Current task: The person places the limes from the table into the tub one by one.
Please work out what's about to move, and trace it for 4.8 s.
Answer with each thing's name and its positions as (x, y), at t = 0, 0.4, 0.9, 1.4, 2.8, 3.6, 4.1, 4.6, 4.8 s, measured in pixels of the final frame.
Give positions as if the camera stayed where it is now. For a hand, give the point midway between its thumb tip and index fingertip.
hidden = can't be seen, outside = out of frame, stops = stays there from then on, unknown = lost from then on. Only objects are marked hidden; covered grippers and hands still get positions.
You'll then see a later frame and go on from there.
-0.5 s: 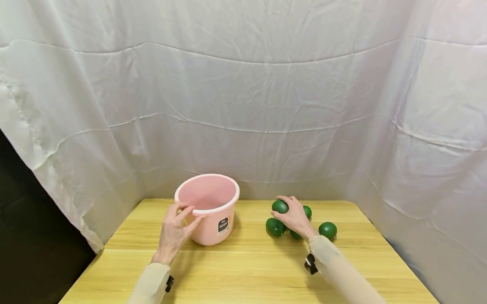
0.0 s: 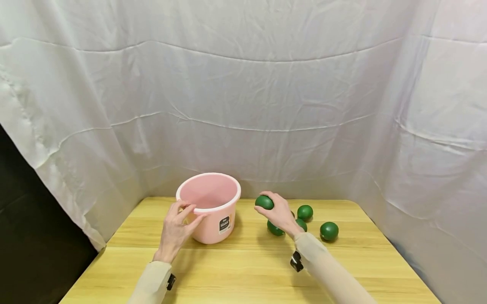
green lime: (264, 203) (264, 200) (258, 196) (248, 192) (220, 191) hidden hidden hidden hidden
right hand: (259, 201) (259, 197) (252, 193) (244, 188) (220, 188) (222, 194) (231, 195) (244, 198) (247, 201)

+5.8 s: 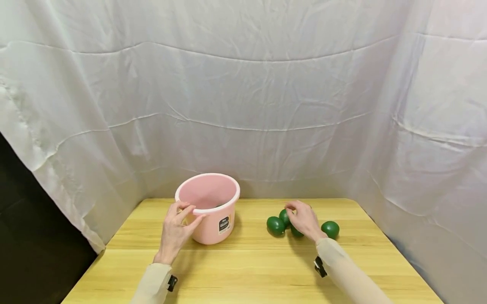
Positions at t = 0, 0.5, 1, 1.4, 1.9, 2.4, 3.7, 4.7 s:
green lime: (330, 230) (330, 230) (329, 228) (328, 227) (326, 229) (325, 226) (283, 203) (250, 195)
right hand: (287, 208) (304, 217) (320, 224) (326, 225) (322, 231) (322, 230) (281, 202) (249, 194)

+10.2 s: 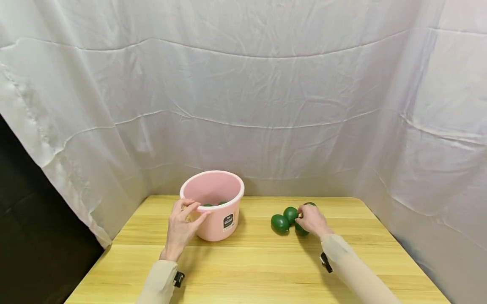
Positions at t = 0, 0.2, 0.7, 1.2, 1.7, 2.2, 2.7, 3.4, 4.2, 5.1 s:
green lime: (301, 229) (301, 229) (302, 224) (304, 225) (303, 225) (304, 216) (288, 212) (264, 202) (245, 189) (230, 188)
right hand: (298, 217) (299, 221) (303, 221) (301, 226) (300, 226) (302, 215) (285, 209) (259, 201) (242, 186) (227, 186)

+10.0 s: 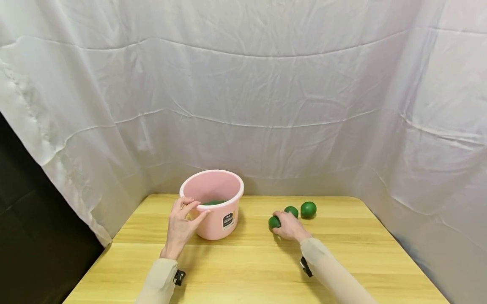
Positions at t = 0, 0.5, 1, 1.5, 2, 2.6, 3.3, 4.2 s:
green lime: (275, 223) (273, 224) (272, 218) (266, 208) (257, 198) (252, 187) (235, 186) (223, 191)
right hand: (274, 222) (271, 225) (269, 218) (262, 207) (254, 196) (250, 184) (232, 182) (220, 188)

